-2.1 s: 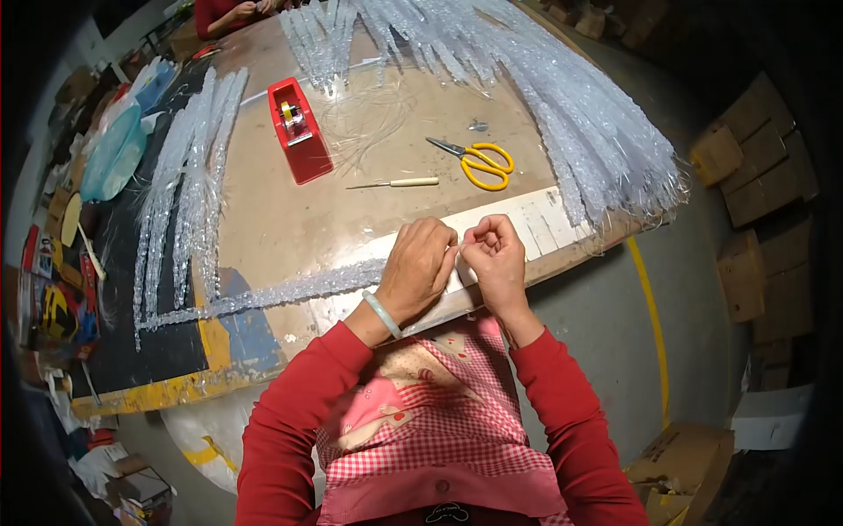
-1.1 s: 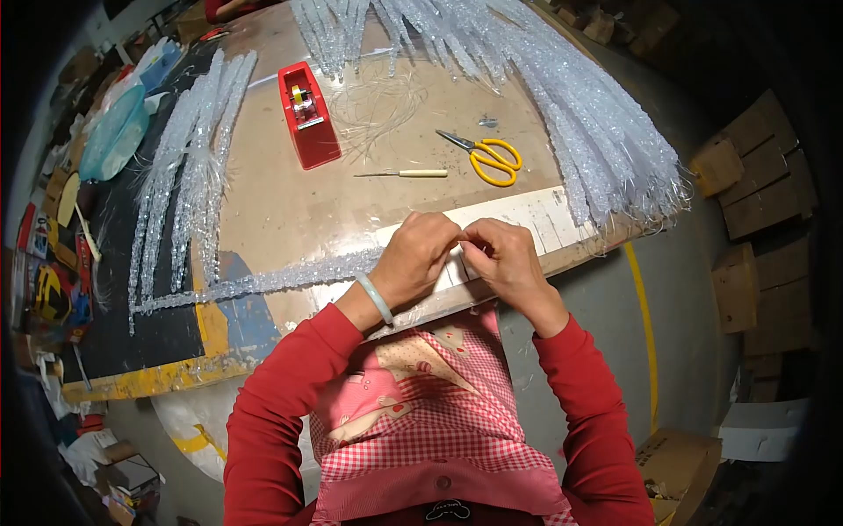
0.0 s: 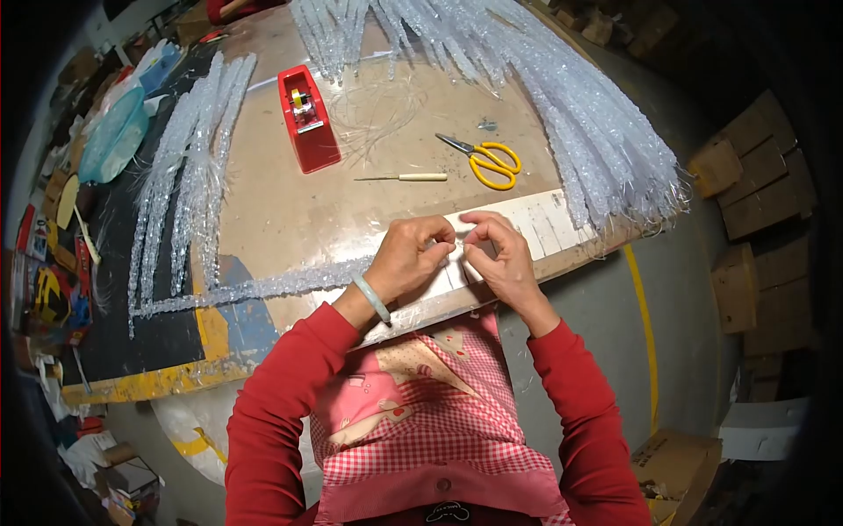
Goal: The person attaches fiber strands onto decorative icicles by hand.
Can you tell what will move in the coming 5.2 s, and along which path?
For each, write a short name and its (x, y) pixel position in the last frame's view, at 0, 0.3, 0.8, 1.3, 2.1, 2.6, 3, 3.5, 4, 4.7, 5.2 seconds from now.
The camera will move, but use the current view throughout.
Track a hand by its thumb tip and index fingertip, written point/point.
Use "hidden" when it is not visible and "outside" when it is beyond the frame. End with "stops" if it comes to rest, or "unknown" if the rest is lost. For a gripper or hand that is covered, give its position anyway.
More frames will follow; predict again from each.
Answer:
clear glittery decorative icicle with thin strands: (300, 280) (297, 280) (300, 279) (297, 279) (301, 280) (304, 278) (309, 277) (300, 282) (316, 284) (330, 284) (313, 286)
right hand: (471, 235)/(474, 233) (464, 241)/(465, 240) (459, 248)/(463, 244) (457, 253)/(458, 246) (459, 250)/(461, 244) (471, 260)/(476, 256) (473, 263)/(470, 253) (446, 254)/(442, 245) (452, 251)/(450, 244) (462, 241)/(460, 237) (458, 247)/(457, 245)

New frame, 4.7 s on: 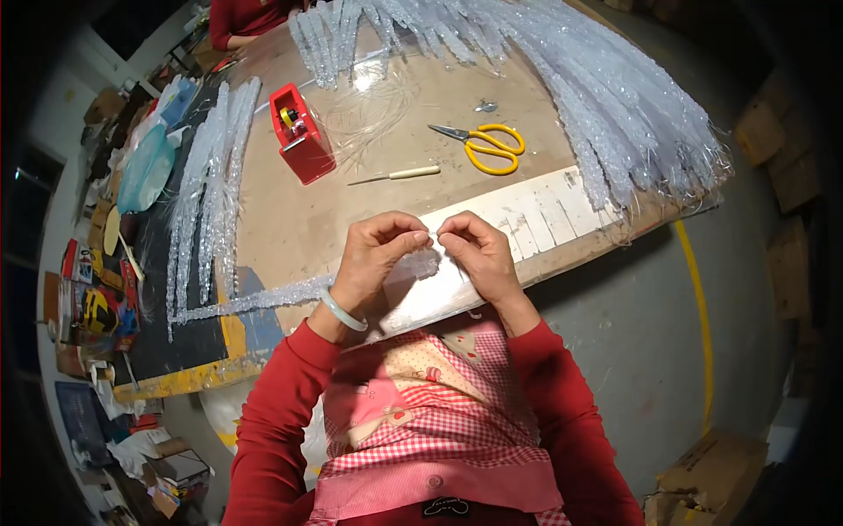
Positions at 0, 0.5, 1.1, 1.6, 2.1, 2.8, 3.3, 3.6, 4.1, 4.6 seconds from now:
clear glittery decorative icicle with thin strands: (306, 291) (293, 293) (281, 297) (285, 296) (296, 294) (298, 293) (310, 294) (312, 295) (323, 291) (288, 294)
left hand: (421, 237)/(424, 234) (427, 244)/(425, 241) (422, 236)/(421, 232) (426, 243)/(422, 238) (425, 250)/(427, 242) (433, 256)/(433, 244) (439, 265)/(444, 247) (437, 266)/(443, 251) (444, 252)/(442, 243) (444, 243)/(437, 236)

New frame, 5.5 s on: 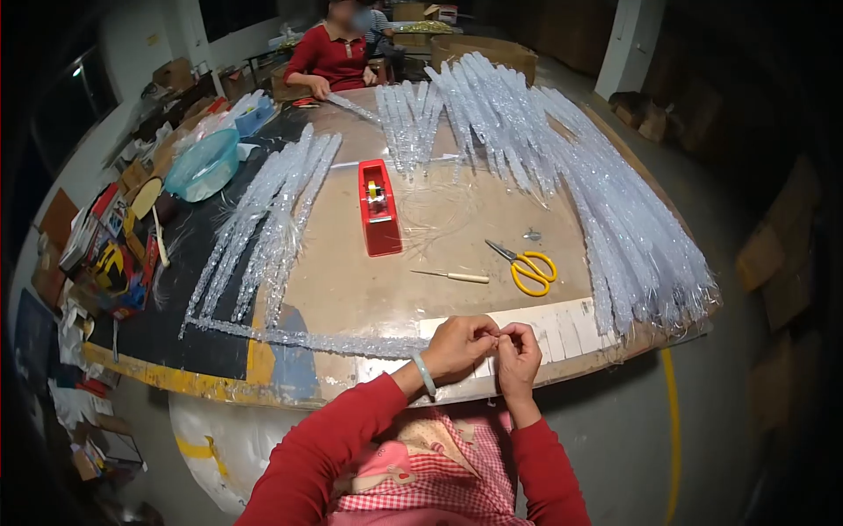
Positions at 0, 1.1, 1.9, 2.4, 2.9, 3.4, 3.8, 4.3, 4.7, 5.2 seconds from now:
clear glittery decorative icicle with thin strands: (342, 345) (356, 344) (360, 343) (356, 345) (356, 343) (359, 344) (354, 347) (348, 355) (339, 354) (338, 356)
left hand: (491, 338)/(493, 336) (496, 333)/(496, 334) (491, 323)/(489, 331) (493, 329)/(490, 327) (493, 330)/(487, 322) (493, 333)/(490, 324) (496, 333)/(499, 315) (478, 339)/(477, 332) (473, 335)/(473, 334) (471, 342)/(468, 334)
right hand: (503, 336)/(503, 333) (507, 329)/(507, 327) (493, 334)/(497, 326) (496, 331)/(498, 326) (498, 332)/(506, 323) (501, 330)/(512, 320) (495, 329)/(496, 320) (484, 339)/(483, 336) (479, 338)/(481, 331) (476, 342)/(478, 336)

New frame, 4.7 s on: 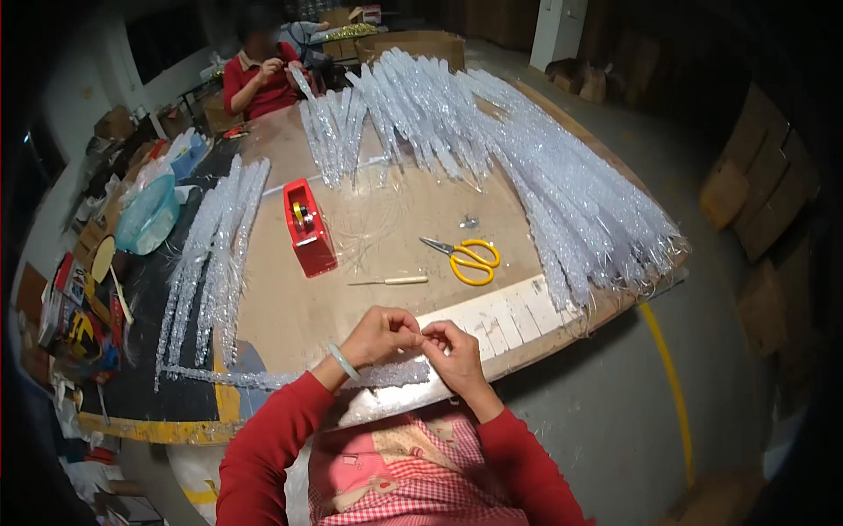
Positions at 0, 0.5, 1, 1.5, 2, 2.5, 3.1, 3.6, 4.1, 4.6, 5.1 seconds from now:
left hand: (417, 339)/(417, 338) (414, 347)/(410, 340) (406, 351)/(405, 343) (410, 348)/(404, 345) (414, 343)/(409, 339) (408, 344)/(402, 347) (383, 348)/(386, 347) (385, 349)/(385, 348) (380, 344)/(378, 343) stops
right hand: (424, 341)/(424, 333) (420, 346)/(421, 339) (421, 348)/(421, 342) (419, 345)/(419, 341) (423, 339)/(423, 335) (418, 344)/(419, 339) (405, 345)/(406, 343) (400, 344)/(397, 339) stops

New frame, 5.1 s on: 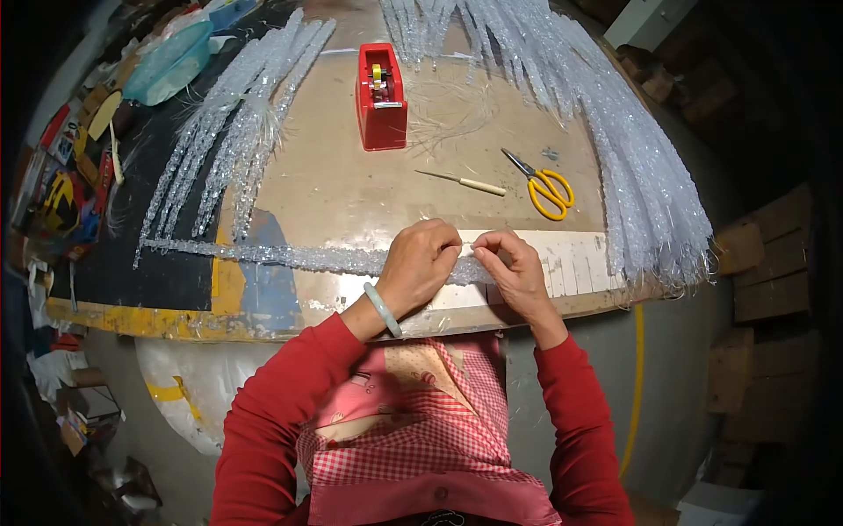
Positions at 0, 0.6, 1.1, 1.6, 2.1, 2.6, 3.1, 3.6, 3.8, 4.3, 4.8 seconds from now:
clear glittery decorative icicle with thin strands: (314, 258) (311, 256) (322, 255) (329, 255) (337, 255) stops
left hand: (456, 248)/(452, 246) (454, 245)/(460, 234) (461, 243)/(457, 239) (462, 245)/(461, 241) (465, 249)/(465, 244) (469, 252)/(467, 242) (477, 248)/(469, 247) (474, 237)/(469, 243) (476, 242)/(466, 249) (467, 245)/(457, 249) (461, 246)/(451, 251)

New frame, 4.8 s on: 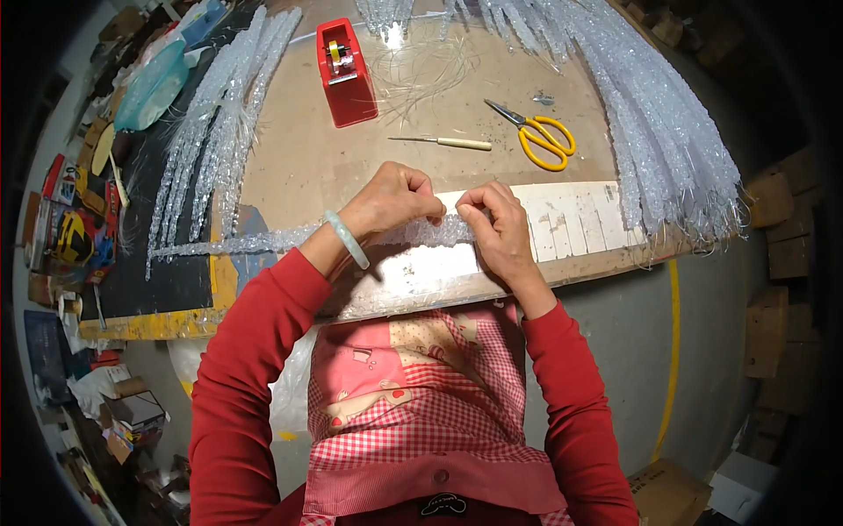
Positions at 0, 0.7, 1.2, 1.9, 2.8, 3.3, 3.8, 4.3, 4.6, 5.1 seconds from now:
clear glittery decorative icicle with thin strands: (307, 237) (305, 240) (316, 241) (323, 239) (330, 236) (337, 237) stops
left hand: (438, 211)/(425, 218) (434, 206)/(432, 202) (451, 206)/(452, 205) (460, 213)/(455, 210) (455, 193)/(454, 196) (461, 200)/(461, 200) (459, 201)/(461, 198) (461, 206)/(459, 195) (463, 209)/(462, 201) (463, 207)/(460, 206)
right hand: (466, 209)/(468, 208) (456, 207)/(461, 204) (470, 212)/(475, 211) (473, 209)/(478, 209) (480, 203)/(472, 197) (475, 216)/(479, 198) (480, 208)/(487, 205) stops

